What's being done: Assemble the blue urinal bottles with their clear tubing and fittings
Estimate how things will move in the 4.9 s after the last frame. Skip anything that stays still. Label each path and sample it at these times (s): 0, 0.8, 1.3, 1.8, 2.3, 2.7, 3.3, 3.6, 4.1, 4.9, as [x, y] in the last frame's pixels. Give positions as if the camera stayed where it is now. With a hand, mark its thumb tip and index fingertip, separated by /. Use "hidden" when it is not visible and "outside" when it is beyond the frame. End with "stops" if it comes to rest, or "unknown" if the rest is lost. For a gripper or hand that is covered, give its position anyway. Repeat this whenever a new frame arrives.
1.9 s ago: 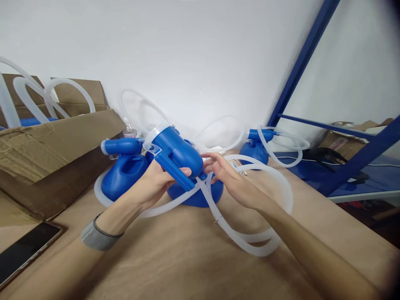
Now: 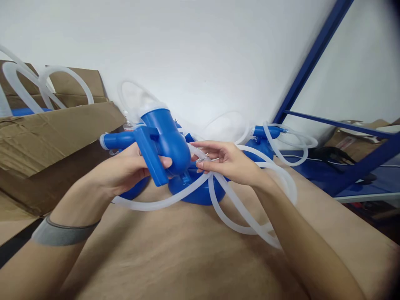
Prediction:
blue urinal cup with handle: [164, 143] [158, 133] [166, 144] [170, 147] [172, 148] [170, 149] [166, 143] [166, 143] [171, 146] [181, 133]
clear corrugated hose: [256, 227] [257, 232] [261, 231] [258, 231] [262, 231] [258, 231] [259, 232] [259, 232] [259, 233] [261, 240]
left hand: [179, 158]/[177, 149] [176, 141]/[143, 123] [169, 150]/[151, 130] [174, 158]/[153, 136] [174, 156]/[159, 137] [174, 153]/[158, 139] [169, 145]/[152, 132] [169, 142]/[152, 133] [170, 150]/[149, 118] [174, 144]/[170, 124]
right hand: [195, 165]/[185, 145] [196, 158]/[189, 153] [204, 151]/[201, 155] [206, 152]/[203, 155] [201, 159]/[198, 151] [212, 176]/[208, 156] [206, 157]/[203, 156] [209, 154]/[203, 137] [205, 161]/[195, 149] [197, 155]/[195, 158]

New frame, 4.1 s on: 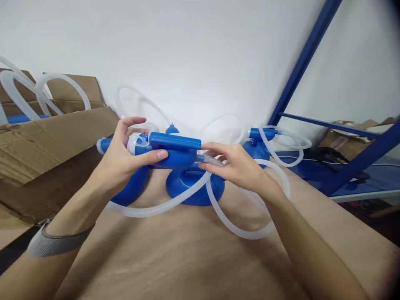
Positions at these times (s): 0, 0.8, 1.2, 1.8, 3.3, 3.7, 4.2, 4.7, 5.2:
blue urinal cup with handle: [168, 150] [177, 137] [177, 125] [181, 125] [165, 140] [158, 144] [158, 142] [155, 143] [155, 142]
small metal hose clamp: hidden hidden [192, 169] [188, 166] hidden hidden [188, 170] [186, 166] [183, 163]
left hand: [166, 154]/[146, 122] [169, 148]/[166, 128] [198, 167]/[199, 175] [194, 167]/[188, 181] [194, 183]/[188, 189] [195, 175]/[186, 183] [192, 169]/[187, 180] [187, 164]/[184, 174] [184, 161]/[183, 171]
right hand: [201, 164]/[192, 152] [193, 158]/[191, 161] [188, 157]/[185, 155] [185, 157]/[184, 155] [178, 166]/[180, 159] [178, 163]/[172, 166] [187, 169]/[187, 175] [187, 165]/[188, 174] [187, 162]/[181, 159]

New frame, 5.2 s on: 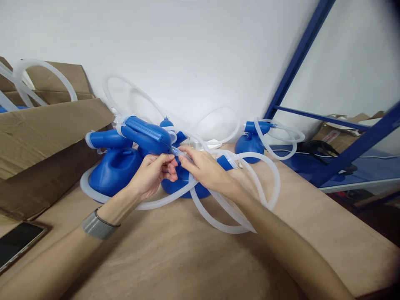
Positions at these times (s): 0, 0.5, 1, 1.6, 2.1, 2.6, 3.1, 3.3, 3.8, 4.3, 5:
blue urinal cup with handle: [145, 135] [142, 137] [179, 139] [192, 151] [239, 124] [197, 167] [188, 168] [185, 166] [172, 156] [169, 153] [175, 157]
blue urinal bottle: [189, 181] [189, 181] [189, 181] [189, 181] [189, 181] [189, 181] [189, 181] [189, 181] [190, 172] [191, 167] [186, 180]
clear corrugated hose: [241, 227] [241, 228] [256, 213] [258, 216] [270, 205] [283, 187] [274, 162] [277, 161] [248, 151] [260, 183] [258, 224]
small metal hose clamp: [175, 157] [177, 154] [212, 132] [223, 148] hidden hidden hidden hidden hidden hidden hidden
clear corrugated hose: [144, 205] [144, 205] [144, 205] [144, 205] [144, 205] [97, 150] [105, 154] [106, 153] [89, 145] [90, 150] [100, 155]
left hand: [176, 155]/[175, 165] [181, 155]/[179, 162] [169, 153]/[160, 123] [180, 162]/[174, 129] [199, 200]/[225, 190] [165, 153]/[172, 141] [184, 185]/[181, 160] [181, 180]/[176, 164] [173, 171]/[160, 158] [166, 164]/[152, 157] [174, 164]/[166, 155]
right hand: [179, 155]/[173, 153] [179, 154]/[172, 155] [215, 133]/[206, 130] [216, 142]/[197, 142] [248, 140]/[245, 113] [210, 174]/[195, 147] [198, 173]/[188, 150] [196, 168]/[185, 148] [210, 151]/[212, 144] [207, 154]/[214, 147] [201, 177]/[211, 172]

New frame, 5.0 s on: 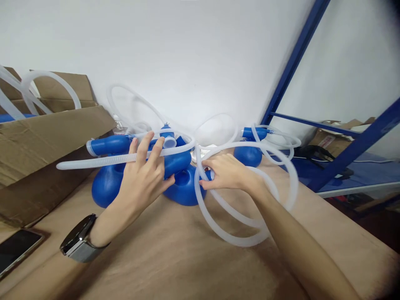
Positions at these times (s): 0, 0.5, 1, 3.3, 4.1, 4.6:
blue urinal cup with handle: [175, 163] [181, 163] [180, 164] [304, 149] stops
blue urinal bottle: [186, 185] [185, 194] [188, 201] [301, 184] stops
clear corrugated hose: [256, 229] [224, 289] [270, 276] [305, 224] stops
clear corrugated hose: [103, 161] [105, 165] [106, 170] [99, 152] [102, 151] [106, 162]
blue urinal bottle: [248, 154] [248, 154] [248, 154] [248, 154] [240, 140] [230, 180]
blue urinal cup with handle: [254, 133] [254, 133] [254, 133] [254, 133] [266, 121] [287, 118]
clear corrugated hose: [277, 162] [277, 162] [277, 162] [277, 162] [263, 115] [247, 89]
left hand: [174, 169]/[167, 161] [180, 170]/[170, 154] [183, 171]/[173, 158] [158, 161]/[166, 148] [157, 162]/[166, 149] [161, 173]/[170, 156]
right hand: [200, 182]/[210, 177] [188, 184]/[208, 181] [192, 200]/[204, 195] unknown

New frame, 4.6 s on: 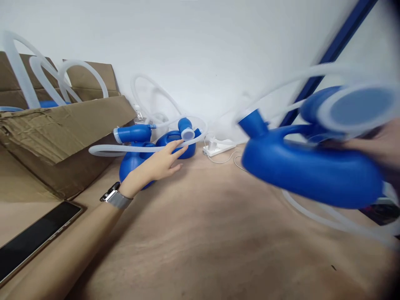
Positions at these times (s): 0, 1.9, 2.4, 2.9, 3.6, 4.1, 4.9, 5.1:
clear corrugated hose: [131, 149] [138, 162] [138, 164] [122, 163] [122, 167] [124, 171] stops
blue urinal bottle: [309, 168] hidden hidden [215, 194] [204, 201] [215, 205] stops
blue urinal cup with handle: [344, 110] hidden hidden [238, 164] [213, 172] [225, 178] stops
clear corrugated hose: [312, 73] hidden hidden [207, 160] [185, 171] [199, 165] stops
translucent bottle cap fitting: [248, 112] hidden hidden [176, 173] [160, 177] [168, 180] hidden hidden
left hand: [180, 163]/[188, 148] [187, 159]/[185, 155] [190, 162]/[188, 157] [175, 144]/[184, 150] [143, 153]/[135, 154] [178, 188]/[177, 167] [185, 181]/[188, 180] [190, 182]/[191, 178]

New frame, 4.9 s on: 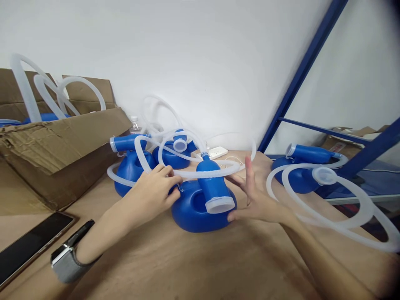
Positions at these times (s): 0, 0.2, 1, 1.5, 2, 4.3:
blue urinal cup with handle: [213, 184] [215, 183] [214, 186] [221, 185] [225, 180] hidden
clear corrugated hose: [191, 173] [190, 172] [181, 161] [183, 176] [186, 179] [185, 167]
translucent bottle cap fitting: hidden hidden [164, 185] [143, 185] [139, 219] [153, 222]
left hand: [177, 187]/[180, 186] [182, 187]/[184, 184] [169, 172]/[168, 171] [145, 165]/[145, 166] [150, 220]/[153, 209] [177, 191]/[168, 200]
right hand: [224, 213]/[238, 154] [209, 214]/[214, 169] [207, 202]/[211, 172] [209, 201]/[216, 171] [214, 199]/[223, 164] unknown

